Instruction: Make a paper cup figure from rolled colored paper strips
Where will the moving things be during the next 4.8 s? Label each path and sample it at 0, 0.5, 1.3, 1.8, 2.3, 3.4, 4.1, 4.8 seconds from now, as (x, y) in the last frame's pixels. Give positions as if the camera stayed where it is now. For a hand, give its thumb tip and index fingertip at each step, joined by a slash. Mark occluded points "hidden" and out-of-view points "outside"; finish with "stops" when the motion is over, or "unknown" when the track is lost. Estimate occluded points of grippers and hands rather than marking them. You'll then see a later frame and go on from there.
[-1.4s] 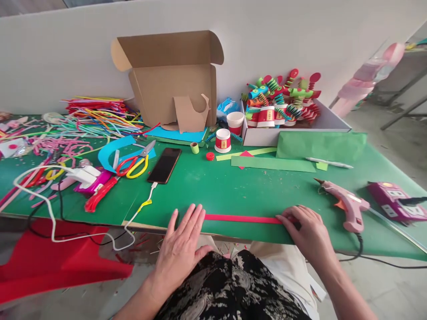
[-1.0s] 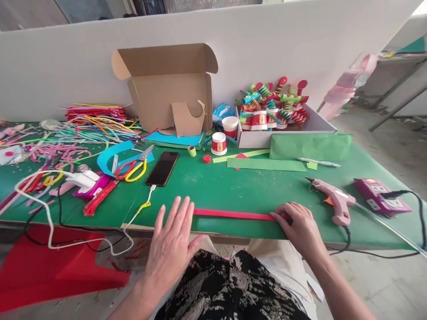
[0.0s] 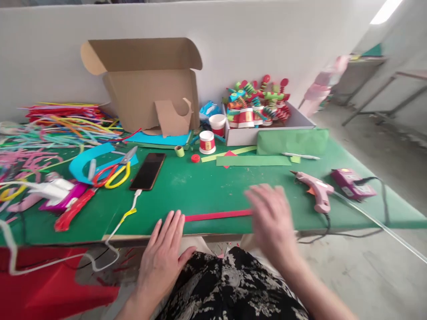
red paper strip: (215, 216) (227, 218) (220, 215) (227, 214) (222, 233) (248, 276) (259, 305) (266, 245)
left hand: (193, 246)/(184, 215) (189, 246)/(186, 218) (260, 243)/(251, 206) (209, 242)/(203, 211) (182, 237)/(189, 233) (251, 294)/(232, 249) (253, 304)/(262, 300) (255, 280)/(236, 276)
right hand: (249, 217)/(238, 198) (206, 257)/(204, 218) (258, 239)/(255, 207) (256, 234)/(252, 204) (264, 233)/(256, 221) (251, 277)/(231, 258) (266, 269)/(239, 267) (268, 275)/(240, 260)

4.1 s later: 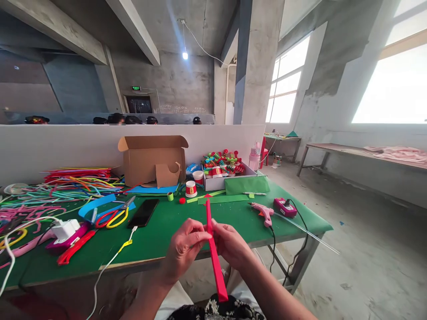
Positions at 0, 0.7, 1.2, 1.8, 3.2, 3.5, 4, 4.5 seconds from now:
red paper strip: (212, 242) (217, 220) (214, 222) (204, 238) (202, 244) (201, 244) (207, 220) (199, 239)
left hand: (208, 235)/(213, 239) (213, 241)/(206, 254) (217, 242)/(208, 257) (202, 223)/(203, 223) (188, 255)/(182, 264) (185, 254)/(180, 265) (198, 237)/(195, 246) (196, 235)/(196, 239)
right hand: (212, 219)/(205, 235) (213, 221)/(206, 231) (214, 223)/(204, 231) (202, 240)/(202, 253) (220, 224)/(215, 222) (222, 223)/(217, 231) (214, 222)/(204, 223) (204, 241)/(203, 258)

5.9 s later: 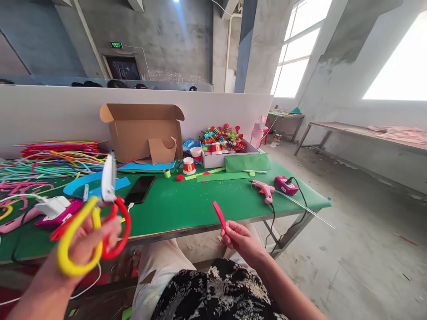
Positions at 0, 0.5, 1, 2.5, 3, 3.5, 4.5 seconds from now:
red paper strip: (222, 220) (221, 213) (216, 216) (223, 212) (231, 185) stops
red and yellow scissors: (100, 218) (181, 261) (177, 261) (108, 205) (111, 195) (111, 196) (109, 199)
left hand: (124, 219)/(117, 220) (184, 280)/(200, 284) (182, 269)/(201, 235) (108, 208)/(103, 200) (117, 192)/(113, 193) unknown
right hand: (225, 225)/(222, 235) (223, 219)/(219, 228) (219, 222)/(217, 233) (226, 220)/(221, 222) (235, 189)/(230, 186) (227, 194)/(227, 187) (236, 188)/(233, 188)

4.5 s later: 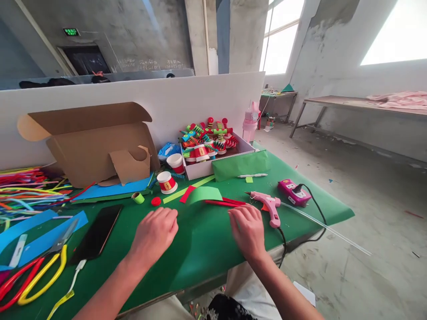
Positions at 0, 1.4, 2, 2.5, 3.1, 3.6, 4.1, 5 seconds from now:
wide green paper strip: (205, 194) (187, 252) (188, 251) (191, 250) (192, 251) (193, 248) (195, 249) (189, 252)
left hand: (172, 217)/(175, 223) (147, 265)/(144, 281) (148, 264)/(147, 279) (151, 275)/(181, 259) (153, 278)/(182, 260) (159, 278)/(182, 261) (171, 288)/(182, 262) (157, 275)/(182, 261)
right hand: (229, 214)/(225, 212) (219, 228)/(225, 235) (220, 226)/(226, 232) (221, 226)/(226, 230) (225, 226)/(227, 228) (233, 227)/(228, 216) (180, 305)/(181, 254) (220, 233)/(215, 224)

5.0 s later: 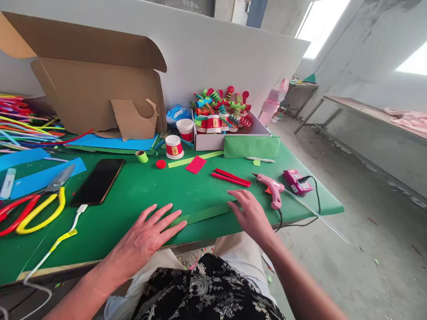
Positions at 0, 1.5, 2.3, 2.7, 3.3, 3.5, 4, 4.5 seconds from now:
left hand: (162, 230)/(187, 223) (204, 240)/(205, 218) (202, 239)/(206, 219) (202, 232)/(204, 215) (140, 228)/(143, 229) (138, 232)/(143, 234) (135, 226)/(136, 236) (146, 237)/(152, 216)
right hand: (228, 206)/(223, 197) (236, 203)/(238, 209) (220, 236)/(215, 212) (197, 236)/(191, 203) (165, 269)/(159, 217) (167, 272)/(158, 222) (167, 272)/(157, 224) (166, 268)/(157, 224)

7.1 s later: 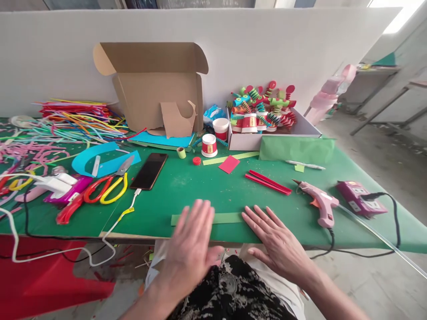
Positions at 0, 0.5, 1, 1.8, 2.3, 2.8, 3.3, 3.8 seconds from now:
wide green paper strip: (225, 218) (225, 218) (219, 219) (223, 230) stops
left hand: (221, 246)/(214, 210) (232, 257)/(221, 216) (183, 244)/(185, 218) (191, 238)/(194, 227) (204, 238)/(208, 225) (204, 235)/(208, 235) (203, 228)/(201, 237) (202, 227)/(202, 236)
right hand: (245, 252)/(242, 213) (244, 247)/(241, 212) (254, 244)/(253, 211) (211, 239)/(209, 227) (222, 236)/(220, 228) (225, 237)/(224, 237) (227, 226)/(234, 234) (227, 227)/(235, 233)

